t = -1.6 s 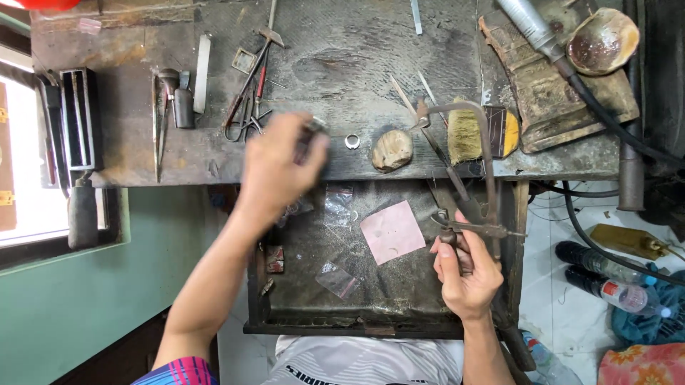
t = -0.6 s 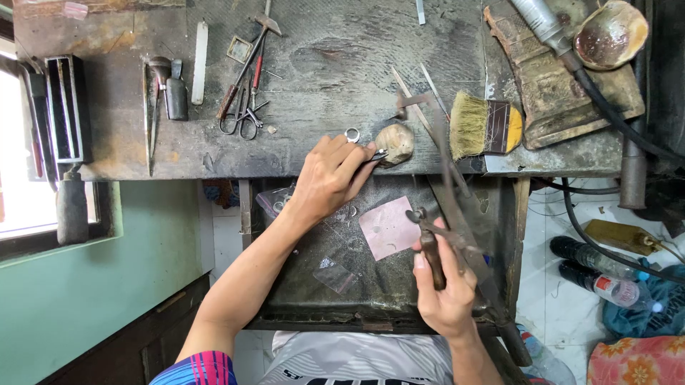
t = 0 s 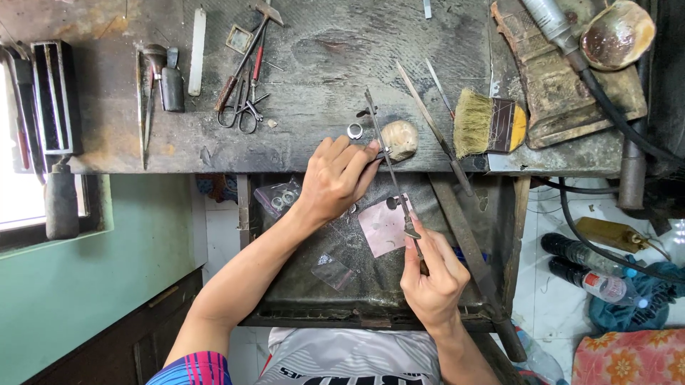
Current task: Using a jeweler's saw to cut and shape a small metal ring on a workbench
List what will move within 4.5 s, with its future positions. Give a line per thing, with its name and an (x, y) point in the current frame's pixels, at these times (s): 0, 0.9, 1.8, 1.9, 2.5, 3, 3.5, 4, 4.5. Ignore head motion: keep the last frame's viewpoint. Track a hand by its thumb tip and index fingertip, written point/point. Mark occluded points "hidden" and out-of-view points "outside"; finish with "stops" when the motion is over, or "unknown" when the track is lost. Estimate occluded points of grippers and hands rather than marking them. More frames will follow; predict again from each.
jeweler's saw: (395, 187) (393, 185) (388, 165) (388, 164) (398, 157) (394, 162) (402, 195) (406, 162) (419, 197)
right hand: (412, 238)/(414, 220) (417, 237)/(412, 217) (405, 216)/(401, 204) (406, 214)/(401, 202) (407, 212)/(403, 198) (404, 221)/(407, 207) (417, 253)/(417, 243) (411, 225)/(413, 203) (428, 258)/(431, 238)

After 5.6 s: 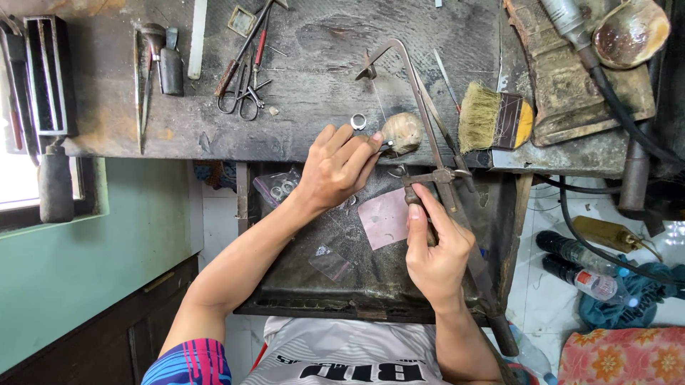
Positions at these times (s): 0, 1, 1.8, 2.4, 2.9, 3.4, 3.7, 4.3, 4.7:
jeweler's saw: (420, 139) (409, 159) (408, 166) (397, 154) (421, 145) (418, 138) (426, 168) (419, 194) (414, 190)
right hand: (420, 204)/(415, 186) (414, 224)/(418, 204) (414, 235)/(417, 212) (409, 213)/(403, 198) (418, 213)/(414, 193) (414, 207)/(410, 186) (420, 234)/(421, 213) (422, 247)/(425, 227) (423, 253)/(426, 232)

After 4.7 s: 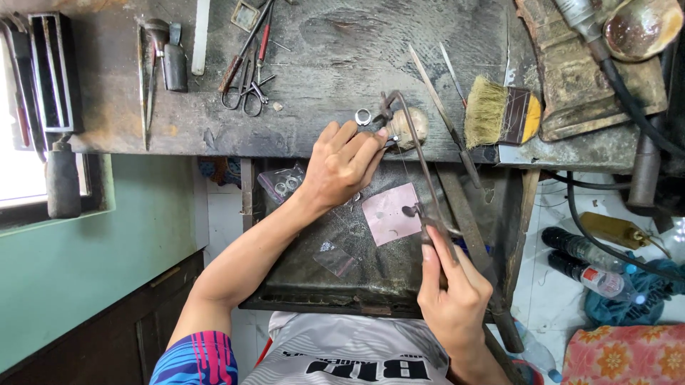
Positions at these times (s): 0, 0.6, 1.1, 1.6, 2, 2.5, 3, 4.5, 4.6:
jeweler's saw: (420, 187) (414, 179) (410, 155) (409, 180) (413, 188) (445, 164) (465, 109) stops
small red-handled pliers: (385, 144) (386, 145) (387, 144) (385, 145) (386, 144) (386, 144) (383, 147) (406, 185) (407, 185)
small silver metal workpiece: (395, 138) (396, 138) (396, 138) (395, 138) (395, 138) (396, 139) (395, 141) (419, 189) (419, 190)
left hand: (386, 138)/(377, 143) (386, 138)/(374, 148) (388, 140)/(379, 140) (386, 139)/(377, 143) (387, 139)/(379, 138) (383, 141)/(380, 144) (381, 142)/(379, 143) (407, 180)/(399, 190) (408, 180)/(399, 190)
right hand: (428, 250)/(431, 229) (423, 243)/(423, 221) (418, 223)/(419, 203) (418, 236)/(426, 213) (426, 247)/(429, 230) (447, 219)/(443, 222) (486, 172)/(490, 154) (413, 188)/(422, 186) (411, 189)/(421, 187)

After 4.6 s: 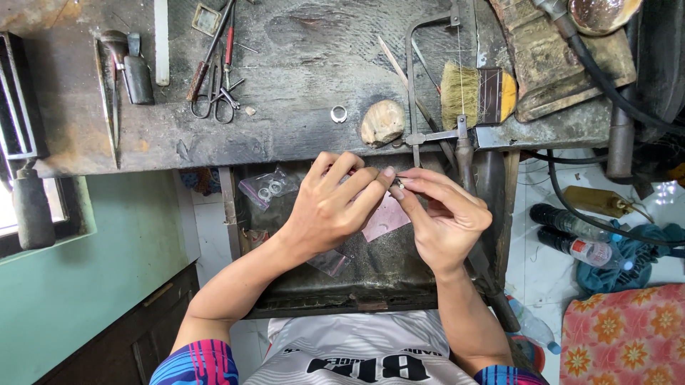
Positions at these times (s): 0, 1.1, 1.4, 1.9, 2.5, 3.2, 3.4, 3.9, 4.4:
jeweler's saw: (439, 102) (439, 102) (443, 104) (403, 153) (381, 157) (373, 157) (373, 160) (381, 158) (394, 180)
small red-handled pliers: (387, 180) (363, 137) (364, 136) (365, 141) (362, 141) (358, 143) stops
small silver metal workpiece: (400, 184) (373, 131) stops
left hand: (388, 175)/(381, 185) (365, 136)/(358, 135) (365, 135)/(361, 132) (368, 139)/(364, 134) (365, 143)/(368, 139) (368, 147)/(364, 147) (368, 145)/(364, 146) (366, 141)/(364, 137) (363, 142)/(364, 136)
right hand: (393, 183)/(403, 180) (465, 173)/(475, 167) (471, 171)/(479, 149) (420, 215)/(407, 215) (402, 209)/(399, 192) (405, 205)/(397, 190) (405, 208)/(399, 195) (408, 217)/(406, 197) (416, 237)/(418, 219)

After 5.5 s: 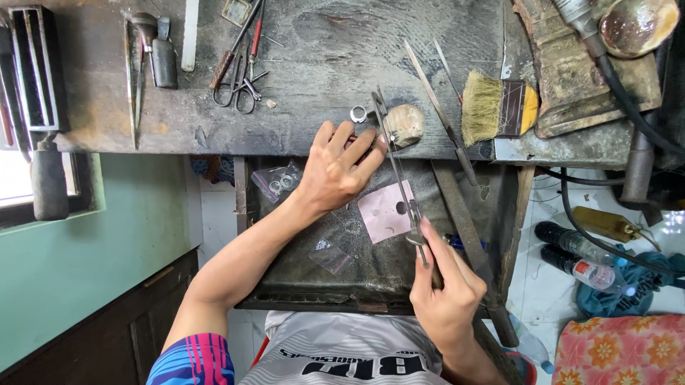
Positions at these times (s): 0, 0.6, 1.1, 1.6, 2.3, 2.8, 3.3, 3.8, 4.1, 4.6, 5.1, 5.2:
jeweler's saw: (402, 187) (404, 176) (401, 155) (409, 182) (453, 169) (479, 164) (491, 165) (468, 168) (428, 169) (396, 190) (437, 183) (446, 182)
small red-handled pliers: (370, 143) (371, 143) (371, 143) (372, 142) (374, 141) (363, 151) (281, 123) (183, 28) (281, 125) (313, 170) (187, 66) (228, 90)
small silver metal workpiece: (393, 137) (393, 137) (391, 138) (392, 137) (393, 137) (385, 135) hidden hidden hidden (309, 149) hidden hidden
white wax stick: (189, 31) (189, 31) (189, 31) (189, 31) (189, 31) (189, 31) (189, 31) (190, 1) (325, 102) (357, 165) (182, 21) (176, 28)
left hand: (378, 141)/(376, 145) (378, 143)/(382, 138) (377, 144)/(382, 137) (377, 143)/(381, 137) (379, 142)/(383, 137) (376, 148)/(370, 147) (277, 125)/(289, 122) (192, 39)/(177, 39) (314, 133)/(307, 152) (349, 180)/(358, 176) (220, 54)/(187, 50) (263, 86)/(249, 81)
right hand: (427, 249)/(427, 226) (419, 236)/(424, 216) (416, 220)/(417, 200) (423, 243)/(425, 225) (437, 237)/(439, 224) (447, 238)/(470, 211) (454, 240)/(464, 219) (436, 242)/(448, 220) (410, 237)/(418, 218) (398, 250)/(407, 233) (426, 247)/(434, 229) (430, 245)/(439, 226)

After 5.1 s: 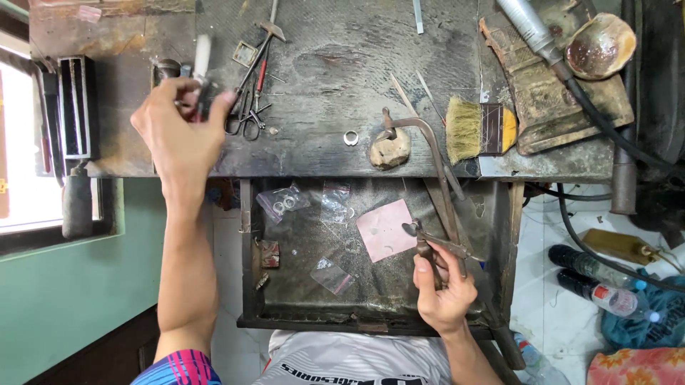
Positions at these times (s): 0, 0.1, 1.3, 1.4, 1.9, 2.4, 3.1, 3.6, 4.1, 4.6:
jeweler's saw: (430, 201) (438, 199) (450, 201) (449, 200) (401, 189) (391, 190) (396, 194) (384, 169) (394, 192) (381, 165)
small red-handled pliers: (203, 102) (237, 120) (369, 159) (371, 158) (364, 160) (357, 160) stops
left hand: (231, 92)/(204, 89) (266, 116)/(255, 112) (375, 160)/(368, 150) (375, 157)/(370, 150) (378, 159)/(372, 148) (377, 157)/(369, 152) (373, 154)/(366, 156) (372, 154)/(364, 159) stops
right hand: (421, 262)/(429, 245) (426, 261)/(433, 241) (431, 260)/(438, 245) (431, 261)/(438, 244) (412, 246)/(416, 228) (406, 248)/(410, 231) (411, 249)/(416, 232) (403, 227)/(403, 209) (412, 246)/(414, 227) (401, 222)/(400, 202)

